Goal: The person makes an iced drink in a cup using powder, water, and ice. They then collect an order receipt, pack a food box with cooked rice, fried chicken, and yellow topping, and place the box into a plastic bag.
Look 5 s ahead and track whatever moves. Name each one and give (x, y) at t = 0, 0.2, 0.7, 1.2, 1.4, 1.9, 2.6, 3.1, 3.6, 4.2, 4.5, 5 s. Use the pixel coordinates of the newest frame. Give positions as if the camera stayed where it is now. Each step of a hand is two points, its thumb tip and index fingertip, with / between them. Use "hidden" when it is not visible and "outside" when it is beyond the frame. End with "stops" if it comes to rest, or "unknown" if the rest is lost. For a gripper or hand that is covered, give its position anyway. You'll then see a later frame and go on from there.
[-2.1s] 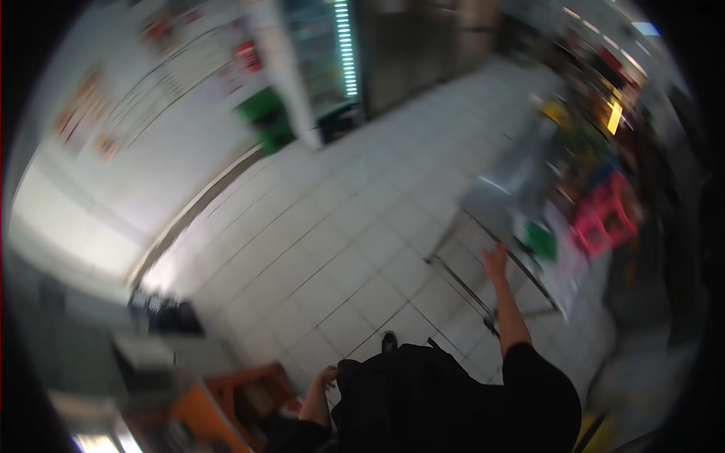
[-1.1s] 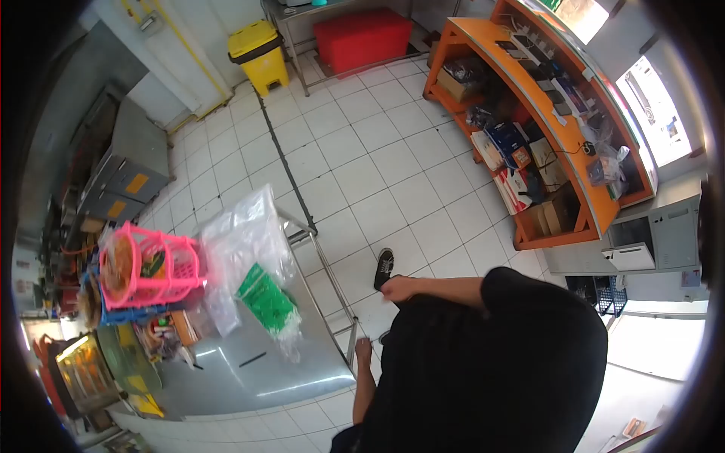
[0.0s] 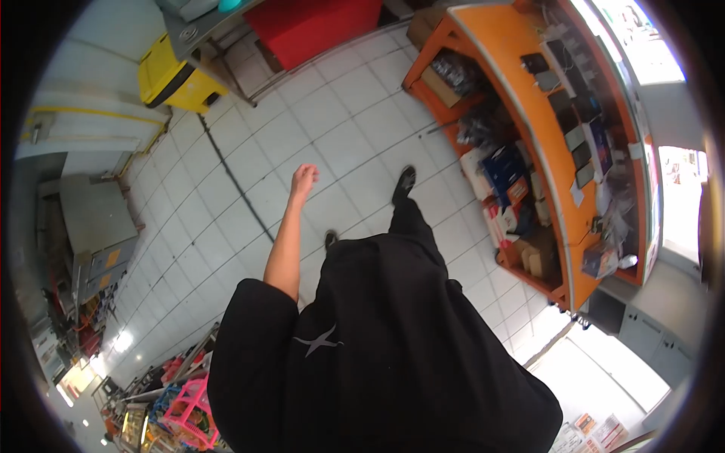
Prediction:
left hand: (313, 168)/(316, 170) (338, 188)/(341, 191) (348, 152)/(352, 158) (331, 50)/(343, 68) (359, 100)/(369, 114) (365, 69)/(364, 78) (342, 15)/(344, 19) outside outside outside outside outside
right hand: (447, 281)/(444, 283) (474, 184)/(474, 187) (474, 59)/(473, 59) outside outside outside outside outside outside outside outside outside

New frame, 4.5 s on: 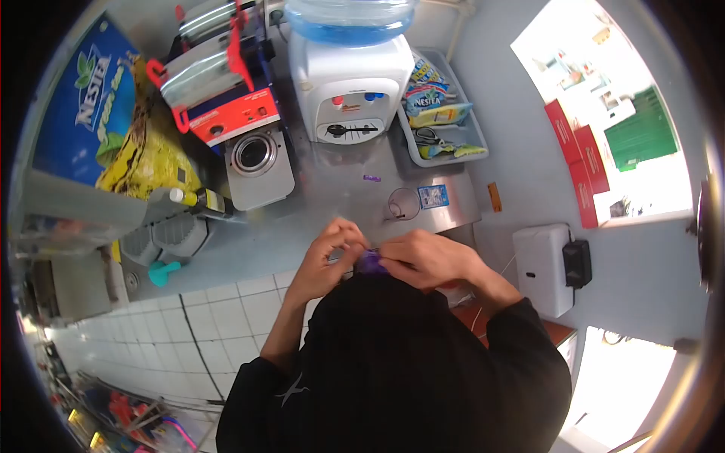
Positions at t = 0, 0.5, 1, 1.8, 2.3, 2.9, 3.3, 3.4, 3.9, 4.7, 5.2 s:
purple drink powder sachet: (369, 263) (469, 216) (366, 269) (353, 252) (334, 276) (334, 291) (329, 247) (338, 237) (335, 258) (311, 265) (330, 253)
black-handled scissors: (433, 140) (433, 140) (433, 140) (433, 140) (435, 129) (438, 114) (457, 124) (409, 171) (351, 238) (377, 258) (379, 265)
left hand: (358, 247)/(359, 243) (301, 245)/(308, 239) (314, 234)/(317, 227) (354, 233)/(346, 242) (329, 256)/(333, 262) (337, 280)/(337, 284) (331, 237)/(334, 238) (342, 227)/(347, 225) (336, 248)/(342, 238) (318, 256)/(321, 254) (343, 252)/(345, 255)
right hand: (400, 270)/(411, 270) (409, 222)/(410, 228) (399, 264)/(403, 261) (377, 254)/(379, 252) (424, 129)/(424, 127) (447, 111)/(452, 116) (495, 160)/(468, 173) (455, 184)/(429, 208) (377, 292)/(352, 265) (386, 286)/(380, 272) (383, 286)/(403, 280)

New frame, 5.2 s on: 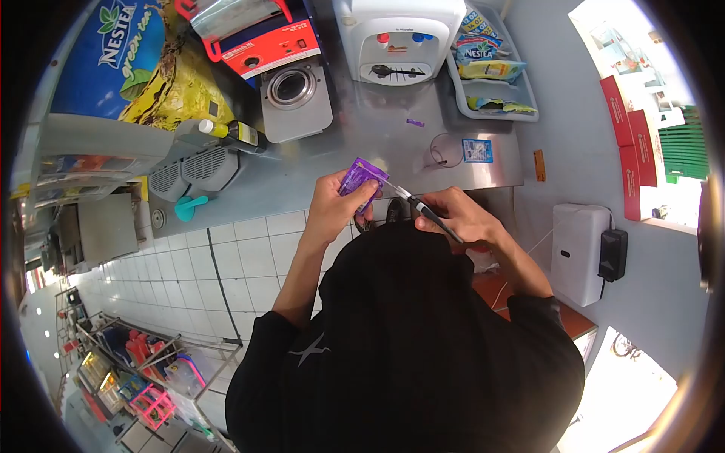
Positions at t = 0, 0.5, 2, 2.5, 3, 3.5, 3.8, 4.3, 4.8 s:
purple drink powder sachet: (361, 182) (399, 178) (451, 143) (453, 146) (452, 140) (454, 142) (454, 141) (456, 148) (456, 147)
black-handled scissors: (412, 200) (433, 204) (501, 172) stops
left hand: (376, 182)/(377, 186) (410, 185)/(410, 190) (464, 151)/(459, 151) (443, 145)/(440, 139) (447, 141)/(449, 137) (451, 143)/(453, 138) (453, 144)/(453, 136) (446, 150)/(449, 147) (448, 150)/(445, 144)
right hand: (414, 224)/(436, 223) (432, 221)/(451, 224) (483, 145)/(481, 141) (465, 153)/(458, 138) (463, 149)/(462, 146) (458, 151)/(458, 147) (459, 149)/(461, 146) (457, 156)/(461, 151) (451, 154)/(452, 149)

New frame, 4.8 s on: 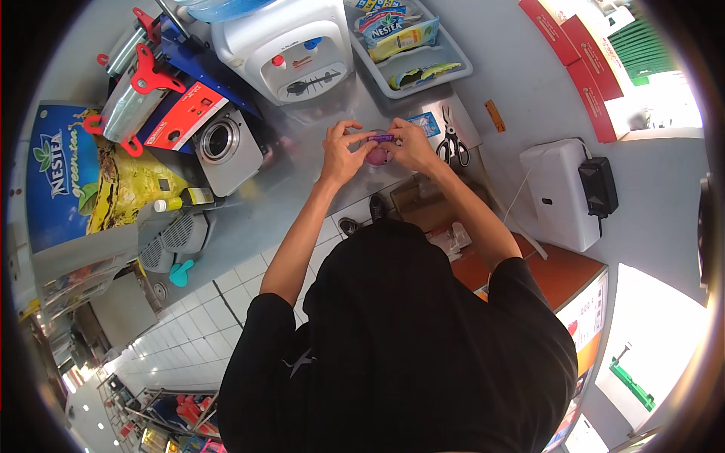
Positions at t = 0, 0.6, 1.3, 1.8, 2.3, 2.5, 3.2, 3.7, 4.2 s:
clear plastic cup: (378, 152) (378, 152) (378, 152) (378, 152) (378, 152) (378, 152) (378, 152) (334, 138) (294, 88)
black stirring straw: hidden hidden hidden hidden hidden hidden (379, 171) (338, 130) hidden
left hand: (374, 145)/(369, 139) (373, 149)/(371, 144) (376, 145)/(371, 141) (370, 150)/(366, 146) (374, 157)/(368, 149) (381, 152)/(376, 148) (369, 172)/(345, 137) (346, 148)/(318, 130) (308, 80)/(288, 76)
right hand: (379, 147)/(380, 141) (387, 150)/(389, 145) (392, 147)/(395, 140) (386, 149)/(385, 140) (389, 148)/(390, 136) (386, 145)/(386, 137) (395, 139)/(398, 138) (392, 146)/(399, 136) (290, 83)/(285, 52)

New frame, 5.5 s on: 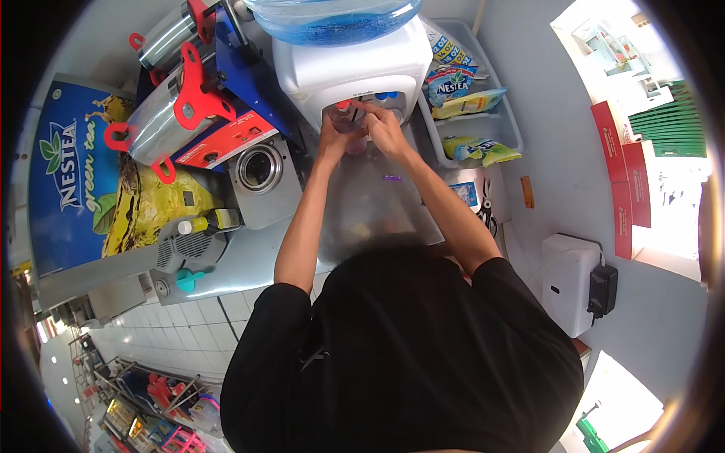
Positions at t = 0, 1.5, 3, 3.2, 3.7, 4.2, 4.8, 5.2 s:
clear plastic cup: (350, 125) (349, 123) (342, 168) (339, 172) (314, 178) (321, 201) (333, 212) (325, 220)
black stirring straw: (355, 114) (351, 113) (335, 183) (336, 179) (292, 195) (289, 218) (311, 245) (315, 267)
left hand: (367, 132)/(344, 108) (364, 134)/(344, 110) (359, 191)/(340, 154) (351, 197)/(337, 150) (322, 211)/(314, 153) (330, 235)/(323, 179) (341, 249)/(330, 197) (345, 257)/(320, 210)
right hand: (370, 119)/(354, 105) (371, 122)/(355, 106) (342, 167)/(340, 168) (332, 152)/(333, 151) (289, 139)/(307, 152) (295, 161)/(299, 161) (303, 198)/(315, 196) (320, 237)/(324, 240)

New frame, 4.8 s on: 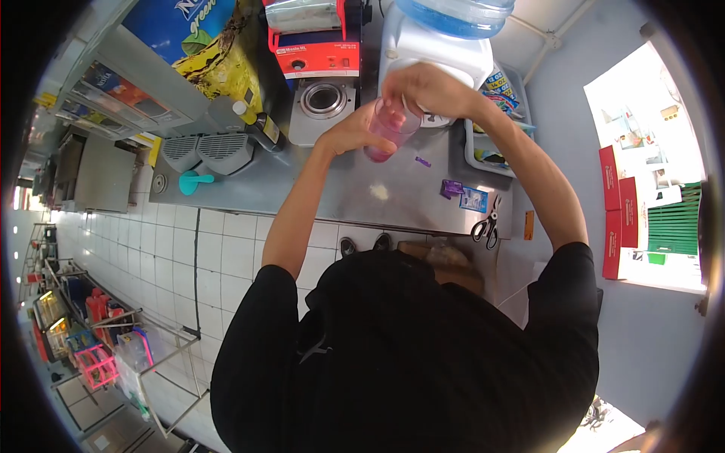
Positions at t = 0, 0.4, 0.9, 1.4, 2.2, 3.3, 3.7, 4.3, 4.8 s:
clear plastic cup: (392, 127) (381, 134) (344, 189) (289, 241) (209, 294) (395, 132) (436, 108) (440, 98) (442, 97)
black stirring straw: (393, 104) (387, 121) (337, 176) (273, 224) (187, 299) (387, 120) (439, 102) (444, 95) (444, 96)
left hand: (392, 147)/(401, 108) (389, 162)/(385, 118) (363, 204)/(332, 168) (312, 246)/(270, 230) (225, 308)/(202, 278) (402, 155)/(393, 122) (445, 122)/(427, 103) (456, 109)/(435, 88) (454, 111)/(433, 91)
right hand: (398, 80)/(400, 90) (394, 113)/(392, 123) (364, 173)/(354, 174) (290, 234)/(286, 237) (171, 297)/(181, 297) (398, 113)/(392, 112) (452, 103)/(462, 83) (452, 109)/(452, 92) (463, 114)/(460, 101)

